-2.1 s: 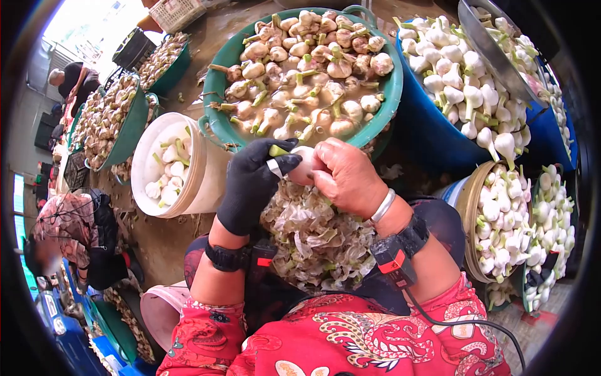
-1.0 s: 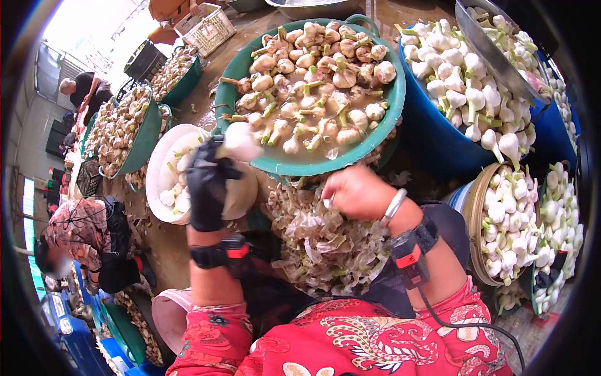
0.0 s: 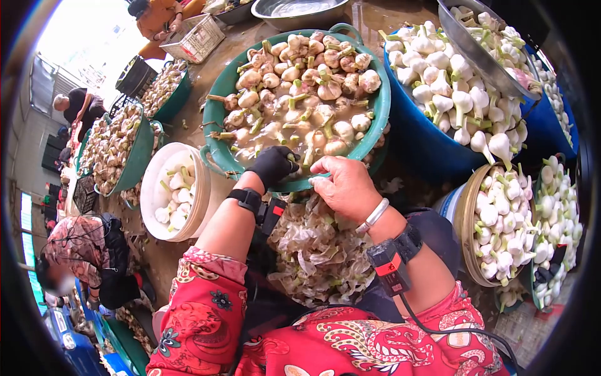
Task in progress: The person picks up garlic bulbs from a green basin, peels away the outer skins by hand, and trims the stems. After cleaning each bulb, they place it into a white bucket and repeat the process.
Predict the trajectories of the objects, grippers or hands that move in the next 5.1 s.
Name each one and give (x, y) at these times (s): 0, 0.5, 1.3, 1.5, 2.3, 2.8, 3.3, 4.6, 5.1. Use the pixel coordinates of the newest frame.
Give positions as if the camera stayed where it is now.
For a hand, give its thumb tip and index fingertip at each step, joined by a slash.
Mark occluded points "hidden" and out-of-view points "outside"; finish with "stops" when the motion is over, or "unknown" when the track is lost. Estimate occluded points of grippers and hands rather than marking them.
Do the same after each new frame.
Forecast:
small garlic bulb with green stem: (294, 166) (293, 178) (296, 180) (301, 179) (301, 192) (279, 181) (272, 171) hidden hidden
left hand: (294, 168)/(294, 157) (272, 173)/(285, 169) (276, 182)/(284, 170) (280, 184)/(287, 173) (281, 189)/(288, 177) (272, 187)/(277, 169) (272, 184)/(272, 167) (158, 252)/(158, 248) (286, 162)/(277, 159)
right hand: (314, 182)/(317, 170) (291, 187)/(291, 165) (289, 176)/(290, 164) (286, 183)/(295, 168) (298, 178)/(293, 178) (298, 222)/(302, 194) (298, 198)/(295, 196) (307, 211)/(296, 210) (312, 186)/(315, 178)

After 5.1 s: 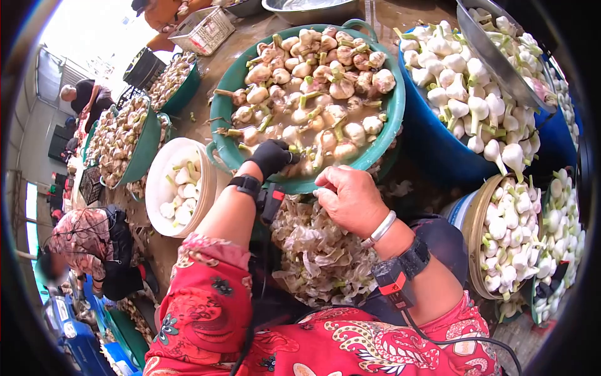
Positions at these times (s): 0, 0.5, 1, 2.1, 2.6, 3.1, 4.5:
garlic bulb with green stem: (294, 158) (301, 190) (304, 184) (274, 185) (295, 186) (228, 168) hidden
left hand: (295, 162)/(286, 159) (276, 187)/(288, 179) (278, 189)/(288, 185) (249, 179)/(260, 170) (271, 182)/(279, 175) (209, 184)/(214, 172) (241, 179)/(236, 165)
right hand: (321, 193)/(324, 184) (291, 211)/(295, 171) (299, 190)/(301, 162) (301, 234)/(295, 229) (293, 207)/(296, 209) (313, 190)/(323, 200) (295, 351)/(265, 346)

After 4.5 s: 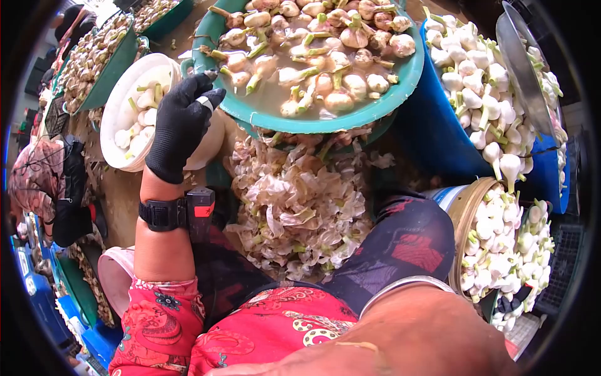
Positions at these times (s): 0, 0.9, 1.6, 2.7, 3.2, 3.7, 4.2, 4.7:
small garlic bulb with short stem: hidden (290, 100) (303, 110) (301, 129) (304, 127) (310, 119) (302, 153) (265, 93)
left hand: (218, 95)/(216, 78) (295, 101)/(292, 93) (276, 100)/(288, 97) (271, 122)/(268, 116) (278, 128)/(282, 130) (265, 112)/(281, 97) (281, 125)/(291, 123) (225, 86)/(246, 75)
right hand: outside (308, 132)/(307, 135) (289, 135)/(299, 88) (323, 103)/(301, 117) (296, 128)/(302, 113) (305, 125)/(315, 96) (313, 128)/(305, 124) (293, 168)/(288, 148)

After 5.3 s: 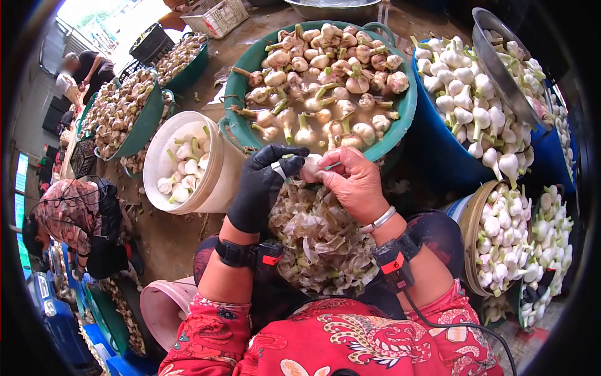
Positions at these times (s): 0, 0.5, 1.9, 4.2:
small garlic bulb with short stem: (312, 168) (299, 159) (160, 211) hidden
left hand: (294, 157)/(300, 147) (276, 147)/(287, 145) (143, 220)/(146, 210) unknown
right hand: (321, 175)/(323, 166) (323, 198)/(326, 196) (331, 187)/(331, 190) unknown

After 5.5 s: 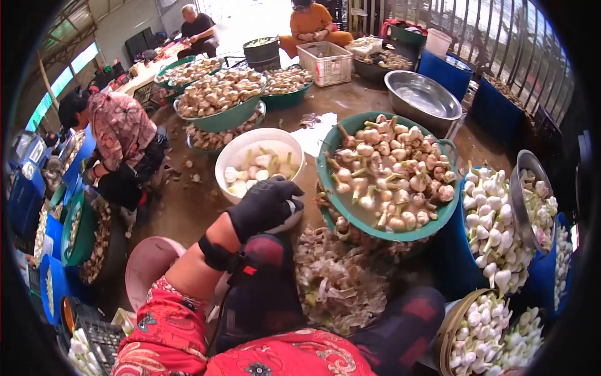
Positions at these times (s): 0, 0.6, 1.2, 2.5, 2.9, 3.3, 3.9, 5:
garlic bulb with slender green stem: (367, 201) (370, 201) (394, 211) (392, 223) (382, 209) (388, 223) (342, 169) hidden
pinkish garlic bulb with long stem: hidden hidden hidden hidden (400, 195) (400, 195) (400, 195) (392, 218)
left hand: (300, 206)/(299, 196) (375, 198)/(367, 194) (385, 200)/(385, 203) (384, 214)/(388, 210) (374, 198)/(377, 197) (383, 219)/(391, 209) (333, 162)/(336, 158) (382, 208)/(383, 209)

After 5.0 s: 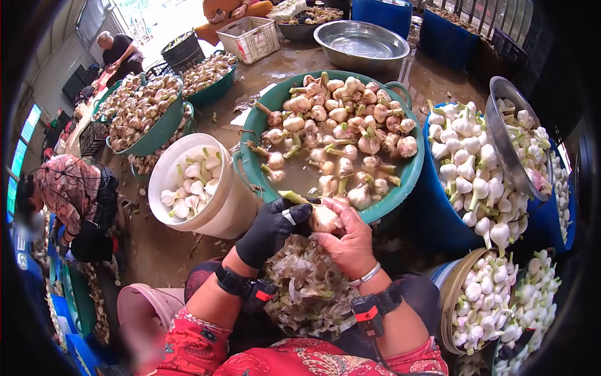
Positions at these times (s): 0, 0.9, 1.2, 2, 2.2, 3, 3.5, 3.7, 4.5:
pinkish garlic bulb with long stem: (324, 219) (325, 235) (329, 226) (306, 212) (310, 221) (288, 204) hidden hidden hidden
brownish garlic bulb with stem: (335, 203) (335, 203) (335, 203) (335, 203) (335, 203) (335, 203) (335, 203) (335, 203) (307, 200)
left hand: (307, 207)/(313, 205) (310, 227)/(310, 217) (300, 225)/(306, 223) (289, 209)/(296, 199) (299, 220)/(305, 203) (269, 192)/(277, 188) (304, 201)/(301, 177) (321, 205)/(315, 181) (279, 188)/(290, 184)
right hand: (315, 235)/(325, 201) (337, 220)/(314, 231) (344, 214)/(322, 217) (319, 271)/(312, 264) (324, 245)/(327, 245) (331, 266)/(332, 263) (324, 263)/(324, 255) (335, 251)/(337, 239) (316, 269)/(313, 249)

